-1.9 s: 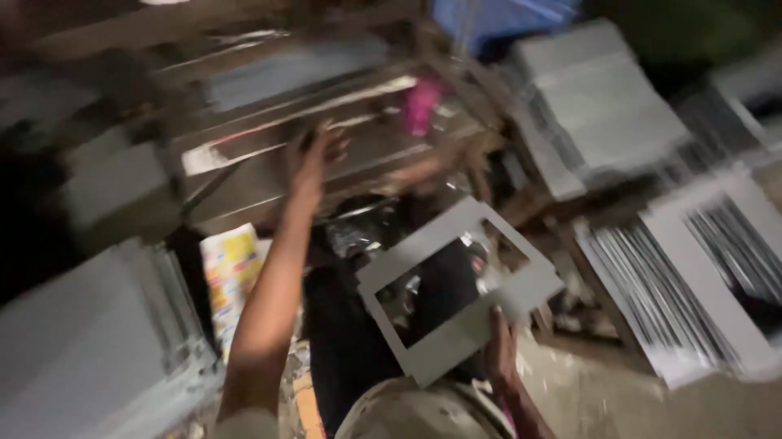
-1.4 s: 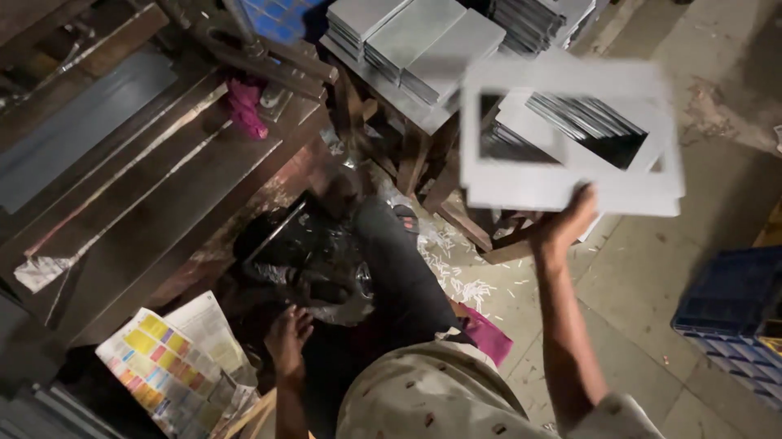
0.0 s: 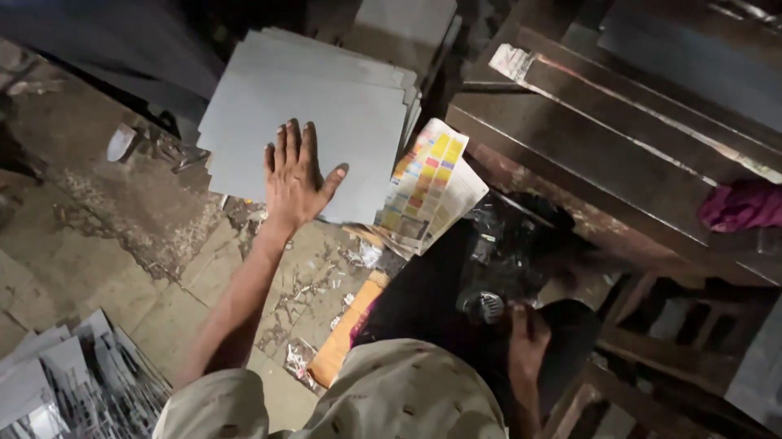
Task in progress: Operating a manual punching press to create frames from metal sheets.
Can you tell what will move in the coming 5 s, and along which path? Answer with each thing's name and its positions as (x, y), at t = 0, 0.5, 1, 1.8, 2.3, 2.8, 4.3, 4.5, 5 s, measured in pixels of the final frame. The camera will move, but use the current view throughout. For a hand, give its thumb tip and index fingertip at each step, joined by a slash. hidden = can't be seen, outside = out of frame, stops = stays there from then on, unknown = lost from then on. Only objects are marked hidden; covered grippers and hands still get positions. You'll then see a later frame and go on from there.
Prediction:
grey metal sheet: (696, 63) (696, 63) (661, 101) (569, 316) (591, 317) (636, 361) outside outside outside
grey metal sheet: (303, 132) (291, 163) (340, 182) (669, 88) (723, 48) (715, 28) stops
left hand: (346, 168)/(305, 121) (288, 233)/(278, 182) (294, 205)/(300, 201) (619, 107)/(596, 107) (701, 39)/(673, 58) (601, 200)/(600, 202) (502, 243)/(506, 241) (508, 243)/(513, 241) (508, 243)/(512, 239)
right hand: (523, 308)/(515, 306) (668, 137)/(616, 149) (652, 123)/(614, 128) (573, 355)/(563, 355) (585, 355)/(577, 349) (629, 405)/(606, 388) outside outside outside

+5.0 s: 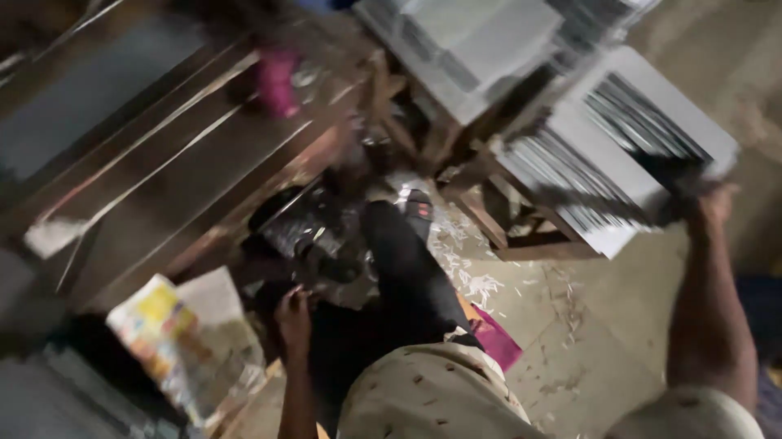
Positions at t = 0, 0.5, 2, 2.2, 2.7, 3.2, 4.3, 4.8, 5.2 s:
grey metal sheet: (86, 116) (86, 116) (86, 116) (86, 116) (177, 131) (304, 160) (356, 252) (385, 229) (597, 130)
grey metal sheet: outside outside outside outside (149, 404) (124, 284) (99, 103) (76, 95) (76, 95)
left hand: (302, 292)/(301, 286) (170, 416)/(137, 399) outside outside outside (120, 351)/(154, 328) (112, 107)/(131, 118) (198, 187)/(209, 183) (275, 273)/(278, 263)
right hand: (695, 173)/(710, 181) (413, 249)/(409, 230) (245, 214)/(233, 202) (169, 109)/(165, 149) (223, 149)/(236, 152) (321, 247)/(315, 235) (388, 269)/(390, 267) (421, 253)/(411, 268) (600, 178)/(582, 180)

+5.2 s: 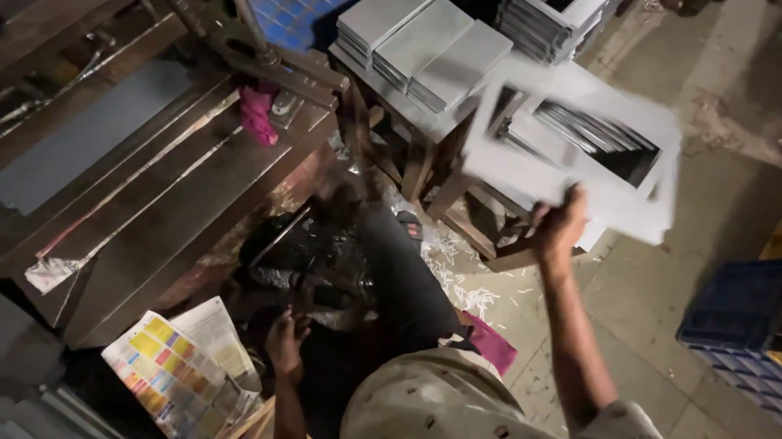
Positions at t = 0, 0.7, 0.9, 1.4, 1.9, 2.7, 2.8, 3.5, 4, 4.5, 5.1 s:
grey metal sheet: (574, 146) hidden hidden hidden hidden hidden hidden (523, 127) stops
grey metal sheet: (92, 132) (92, 132) (92, 132) (92, 132) (92, 132) (156, 191) (187, 199) (349, 287) (363, 271) (440, 201) (509, 132)
grey metal sheet: outside outside outside outside outside outside outside (107, 189) (105, 149) (110, 98) (110, 98)
left hand: (287, 318)/(289, 308) (286, 392)/(269, 380) outside outside outside outside outside (139, 211)/(136, 209) (113, 155)/(134, 166) (262, 257)/(262, 251) (290, 288)/(291, 281)
right hand: (584, 187)/(568, 191) (360, 285)/(357, 295) (363, 330)/(345, 319) (349, 325)/(357, 329) (295, 312)/(304, 316) (195, 195)/(195, 220) (245, 225)/(240, 214) (387, 291)/(383, 290) (399, 281)/(394, 276) (471, 226)/(453, 237) (552, 123)/(539, 143)

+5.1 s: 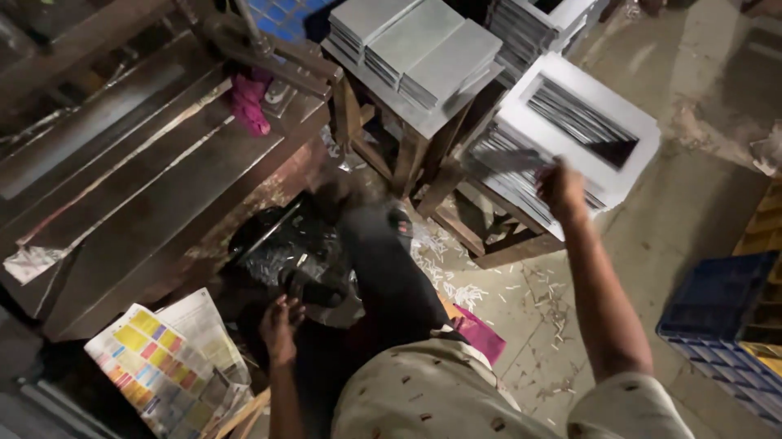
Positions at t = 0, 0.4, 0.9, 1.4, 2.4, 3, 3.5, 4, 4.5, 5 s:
grey metal sheet: (513, 159) (593, 138) (490, 155) stops
grey metal sheet: (88, 132) (88, 132) (88, 132) (88, 132) (88, 132) (88, 132) (55, 201) (127, 237) (287, 280) (310, 275)
greenish-grey metal sheet: outside outside outside outside outside outside outside (70, 427) (81, 195) (78, 153)
left hand: (284, 306)/(285, 297) (289, 316)/(292, 306) (292, 313)/(295, 304) (303, 343)/(296, 337) outside outside outside outside (111, 227)/(120, 217) (81, 161)/(104, 168)
right hand: (558, 154)/(543, 172) (539, 181)/(583, 145) (637, 177)/(711, 172) (516, 175)/(525, 173) (314, 318)/(308, 307) (272, 300)/(267, 292) (123, 153)/(133, 202) (235, 264)/(233, 232) (354, 281)/(355, 284) (368, 287)/(367, 284)

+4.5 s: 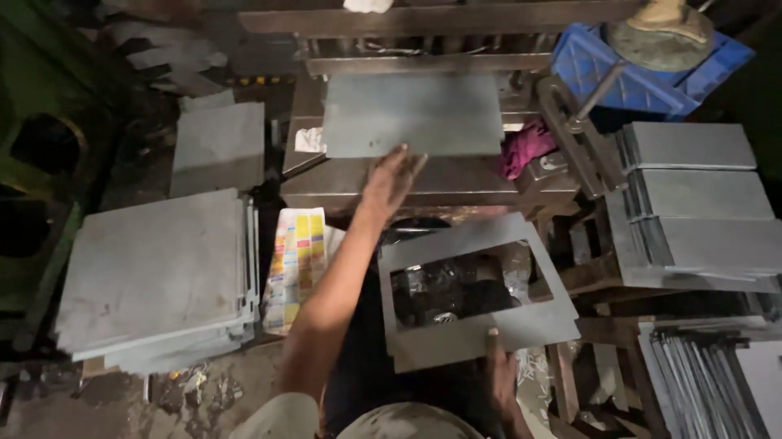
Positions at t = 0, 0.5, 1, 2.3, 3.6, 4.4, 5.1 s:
grey metal sheet: (477, 293) (475, 306) (534, 332) hidden hidden hidden hidden
greenish-grey metal sheet: (413, 116) (430, 87) (436, 88) (436, 88) (436, 88) (436, 88) (433, 150)
stained grey metal sheet: (149, 271) (149, 271) (149, 271) (149, 271) (114, 327) (270, 305) (328, 266)
left hand: (404, 147)/(409, 142) (428, 92)/(433, 106) (451, 201)/(458, 201) (326, 298)/(321, 269) (186, 353)/(137, 333) (247, 352)/(260, 338) (302, 324)/(307, 309)
right hand: (497, 332)/(491, 332) (496, 344)/(494, 338) (565, 377)/(544, 368) (425, 328)/(426, 335) (423, 325)/(423, 324) (437, 144)/(417, 160) (441, 210)/(448, 191)

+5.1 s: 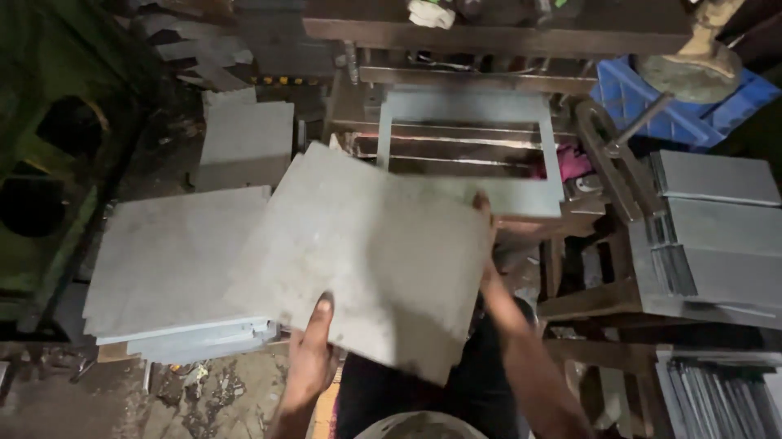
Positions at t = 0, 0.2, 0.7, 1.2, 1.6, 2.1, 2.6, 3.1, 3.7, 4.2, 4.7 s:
greenish-grey metal sheet: (470, 152) (545, 225) (491, 312) (496, 310) (683, 388) outside outside outside stops
stained grey metal sheet: (364, 259) (404, 208) (447, 100) (465, 72) (484, 77) (484, 77) (484, 77) (484, 77) (484, 77) (484, 77) (479, 116)
left hand: (331, 314)/(334, 299) (370, 250)/(367, 235) (439, 125)/(438, 126) (466, 93)/(466, 108) (456, 234)/(460, 237) (429, 278)/(434, 274) (427, 288)/(431, 284) (412, 298)/(415, 293) (414, 304)/(414, 300) (406, 303)/(409, 298) (407, 300)/(411, 293)
right hand: (471, 213)/(481, 195) (484, 289)/(499, 274) (501, 361)/(505, 348) (512, 360)/(508, 351) outside outside outside unknown

